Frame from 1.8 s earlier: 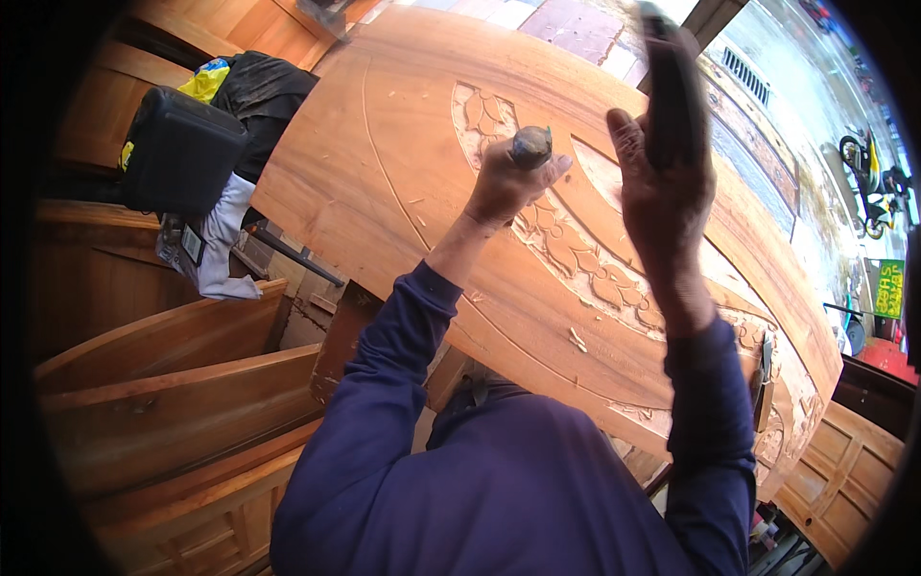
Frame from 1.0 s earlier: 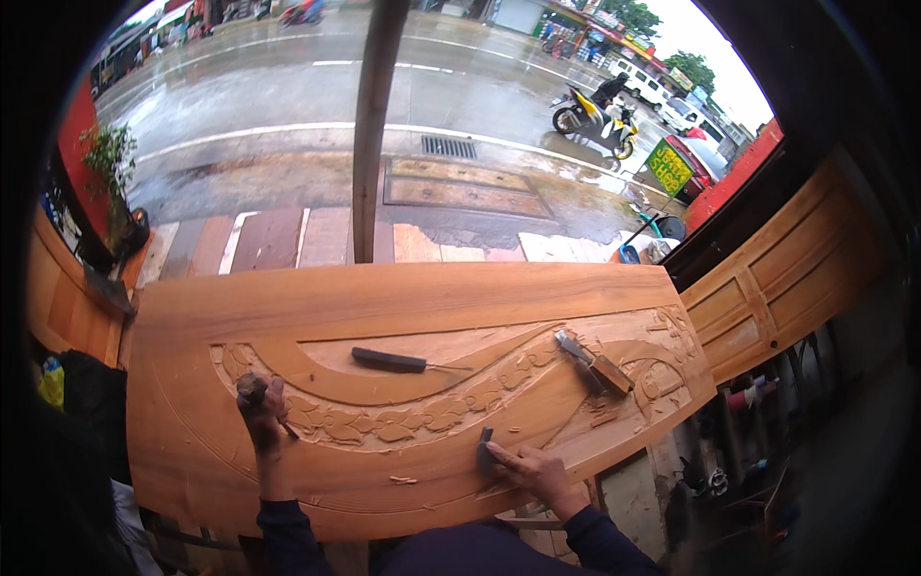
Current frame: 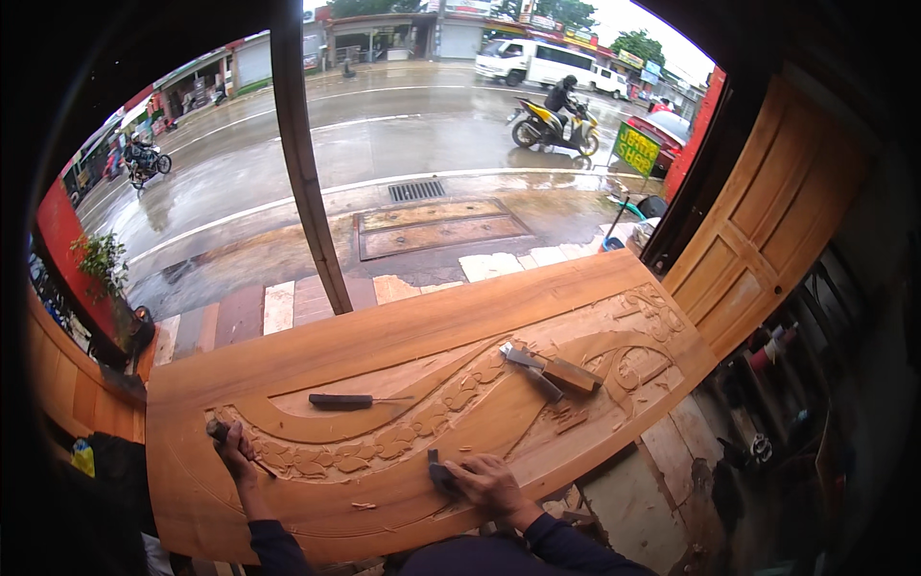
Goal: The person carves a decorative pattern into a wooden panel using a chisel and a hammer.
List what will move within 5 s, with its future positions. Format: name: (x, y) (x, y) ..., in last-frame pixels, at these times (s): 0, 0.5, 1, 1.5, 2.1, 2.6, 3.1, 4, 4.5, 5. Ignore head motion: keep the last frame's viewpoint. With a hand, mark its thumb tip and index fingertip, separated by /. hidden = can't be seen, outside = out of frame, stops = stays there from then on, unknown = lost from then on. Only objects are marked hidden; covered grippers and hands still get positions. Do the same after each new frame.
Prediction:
claw hammer with a wooden handle: (442, 475) (447, 476) (447, 476) (465, 470) (471, 469) (453, 441) (339, 364) (248, 401) (276, 340) (231, 426)
left hand: (232, 423)/(231, 432) (231, 430)/(231, 446) (268, 384)/(267, 394) (232, 415)/(232, 430) (241, 428)/(238, 433) (232, 410)/(233, 425) (252, 415)/(249, 427) (252, 417)/(248, 430) (256, 418)/(253, 429) (264, 431)/(262, 424)
right hand: (461, 482)/(450, 462) (459, 485)/(456, 463) (461, 481)/(463, 469) (478, 477)/(485, 443) (491, 479)/(474, 448) (446, 459)/(448, 456) (329, 387)/(330, 356) (263, 405)/(223, 384) (275, 369)/(258, 333) (253, 415)/(210, 408)

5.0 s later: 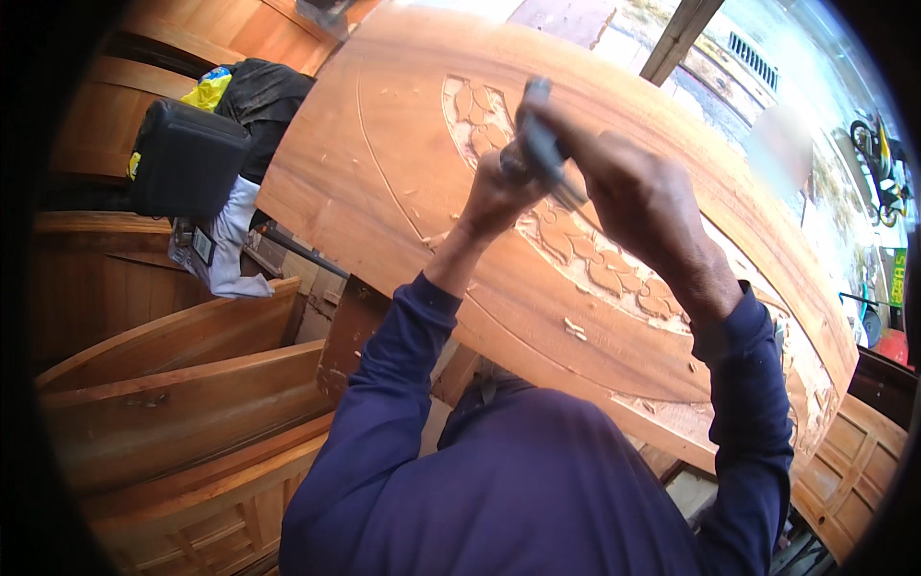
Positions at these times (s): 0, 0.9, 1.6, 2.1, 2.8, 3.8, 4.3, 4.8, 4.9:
chisel with a battered round handle: (514, 164) (527, 152) (534, 162) (545, 162) (553, 176) (565, 172) (524, 163) (561, 172) (559, 174)
claw hammer with a wooden handle: (544, 147) (787, 140) (566, 167) (755, 181) (631, 152) (900, 218) (649, 190) (802, 189) (875, 208)
left hand: (559, 172)/(558, 158) (566, 156)/(550, 169) (576, 160)/(568, 169) (586, 170)/(569, 174) (582, 189)/(579, 188) (599, 185)/(581, 195) (563, 132)/(544, 150) (601, 180)/(578, 189) (601, 181)/(579, 189)
right hand: (590, 159)/(536, 100) (728, 152)/(771, 93) (606, 185)/(571, 129) (710, 202)/(755, 142) (628, 174)/(633, 110) (862, 152)/(855, 181) (641, 218)/(651, 154) (759, 190)/(808, 140) unknown

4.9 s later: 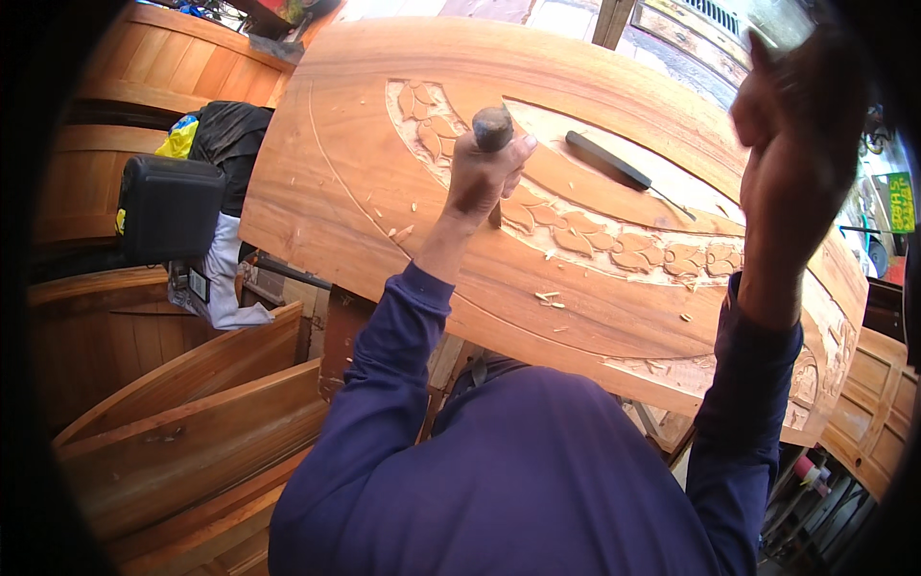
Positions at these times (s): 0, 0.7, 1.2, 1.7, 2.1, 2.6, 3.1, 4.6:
chisel with a battered round handle: (492, 144) (489, 147) (494, 151) (506, 160) (493, 174) (481, 165) (492, 170) (463, 171)
claw hammer with a wooden handle: (820, 79) (630, 141) hidden (548, 163) (623, 337) (630, 340) (630, 340) (617, 333)
left hand: (535, 141)/(516, 154) (529, 132)/(510, 148) (533, 146)/(514, 161) (539, 159)/(537, 156) (523, 160)/(503, 169) (503, 137)/(487, 154) (519, 144)/(501, 155) (479, 140)/(470, 152)

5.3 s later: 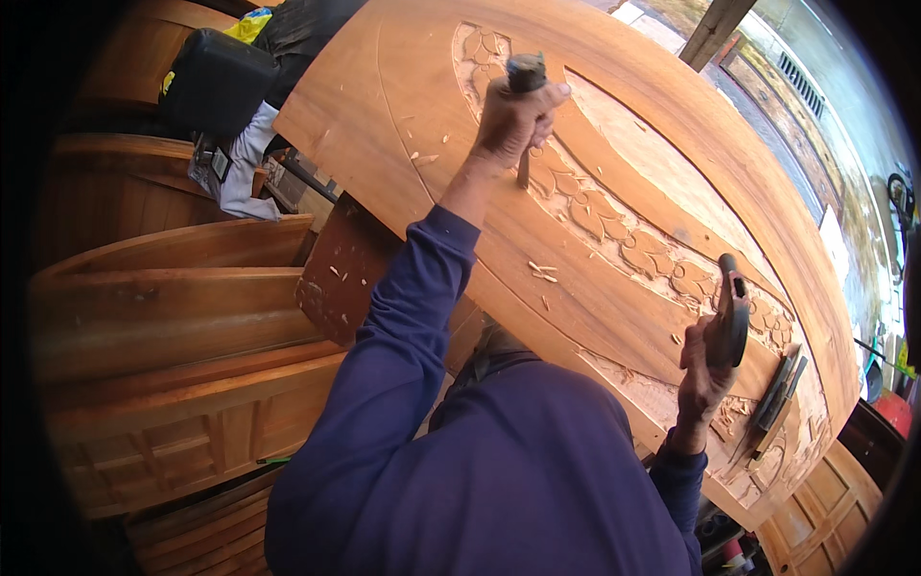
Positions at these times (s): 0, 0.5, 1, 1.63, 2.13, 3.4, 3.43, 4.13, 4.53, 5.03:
chisel with a battered round handle: (525, 101) (545, 109) (545, 107) (520, 109) (557, 115) (542, 121) (545, 124) (513, 125) (560, 127) (556, 148)
claw hammer with a wooden handle: (730, 314) (793, 267) hidden (695, 109) hidden hidden hidden (629, 130) (748, 155) (588, 134)
left hand: (562, 86)/(545, 105) (586, 107)/(565, 127) (585, 112)/(569, 128) (556, 85)/(534, 102) (597, 121)/(580, 131) (586, 120)/(566, 133) (587, 122)/(566, 135) (544, 86)/(530, 106) (602, 127)/(581, 140) (601, 152)/(591, 154)
right hand: (694, 333)/(717, 307) (757, 271)/(804, 233) unknown

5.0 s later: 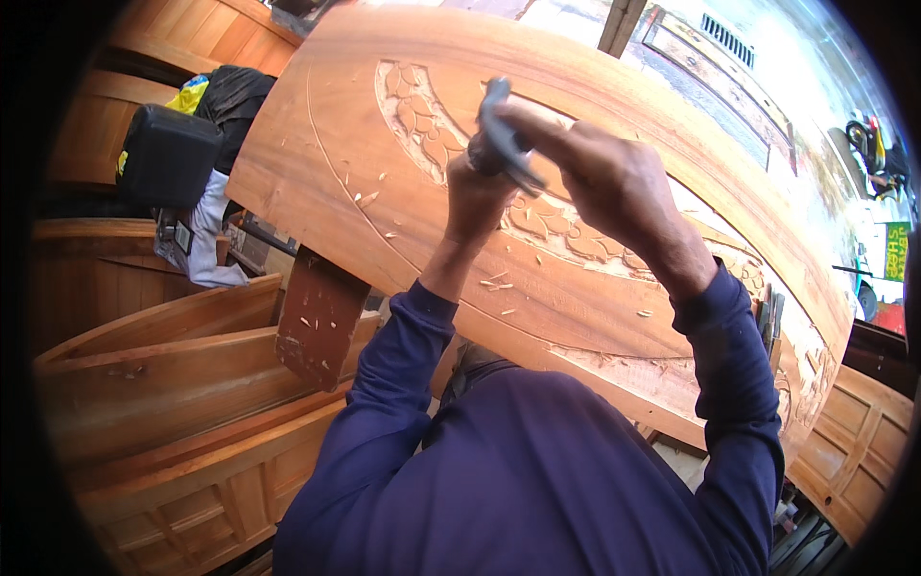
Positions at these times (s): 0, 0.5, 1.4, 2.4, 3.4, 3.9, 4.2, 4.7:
chisel with a battered round handle: (484, 158) (486, 142) (509, 143) (509, 150) (505, 171) (497, 186) (500, 181) (471, 162)
claw hammer with a wooden handle: (507, 138) (647, 147) (549, 149) hidden (711, 386) (666, 373) (659, 380) (659, 380)
thin chisel with a long black handle: (762, 332) (762, 332) (762, 332) (762, 332) (762, 332) (762, 332) (759, 337) (783, 376)
wide chisel with a light wooden handle: (774, 338) (774, 338) (774, 338) (774, 338) (774, 338) (774, 338) (775, 344) (790, 386)
wide chisel with a dark handle: hidden (769, 341) (769, 341) (769, 341) (769, 341) (769, 341) (767, 337) (789, 375)
left hand: (526, 153)/(518, 156) (526, 131)/(510, 146) (537, 120)/(541, 123) (552, 145)/(535, 162) (534, 160)/(521, 156) (521, 177)/(506, 176) (521, 173)/(509, 170) (468, 118)/(465, 142)
right hand: (560, 155)/(508, 112) (639, 180)/(648, 112) (587, 171)/(561, 119) unknown

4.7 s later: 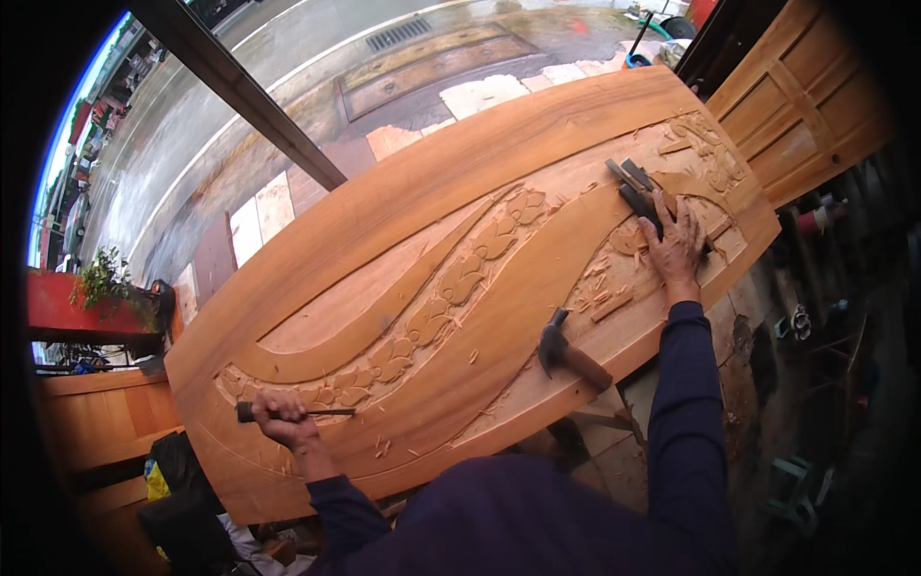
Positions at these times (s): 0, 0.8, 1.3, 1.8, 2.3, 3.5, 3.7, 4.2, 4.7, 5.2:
chisel with a battered round handle: (288, 413) (539, 143) (578, 135) (568, 137) (584, 146) (573, 148) (577, 153) (582, 154) (583, 156) (581, 144)
claw hammer with a wooden handle: (566, 354) (575, 367) (607, 374) (623, 364) (663, 149) (592, 144) (614, 166) (736, 146) (691, 158) (646, 170)
left hand: (258, 397)/(273, 409) (572, 162)/(546, 138) (614, 142)/(599, 151) (605, 138)/(590, 151) (611, 151)/(595, 166) (608, 155)/(592, 170) (611, 165)/(594, 179) (608, 166)/(593, 177) (602, 169)/(589, 180) (610, 154)/(595, 166)
right hand: (643, 220)/(656, 193) (585, 373)/(593, 354) (608, 380)/(620, 365) (624, 368)/(634, 350) (638, 175)/(630, 127) (627, 172)/(609, 141) (632, 177)/(622, 126) (699, 173)/(709, 141) (730, 137)/(761, 110) (639, 192)/(645, 139)

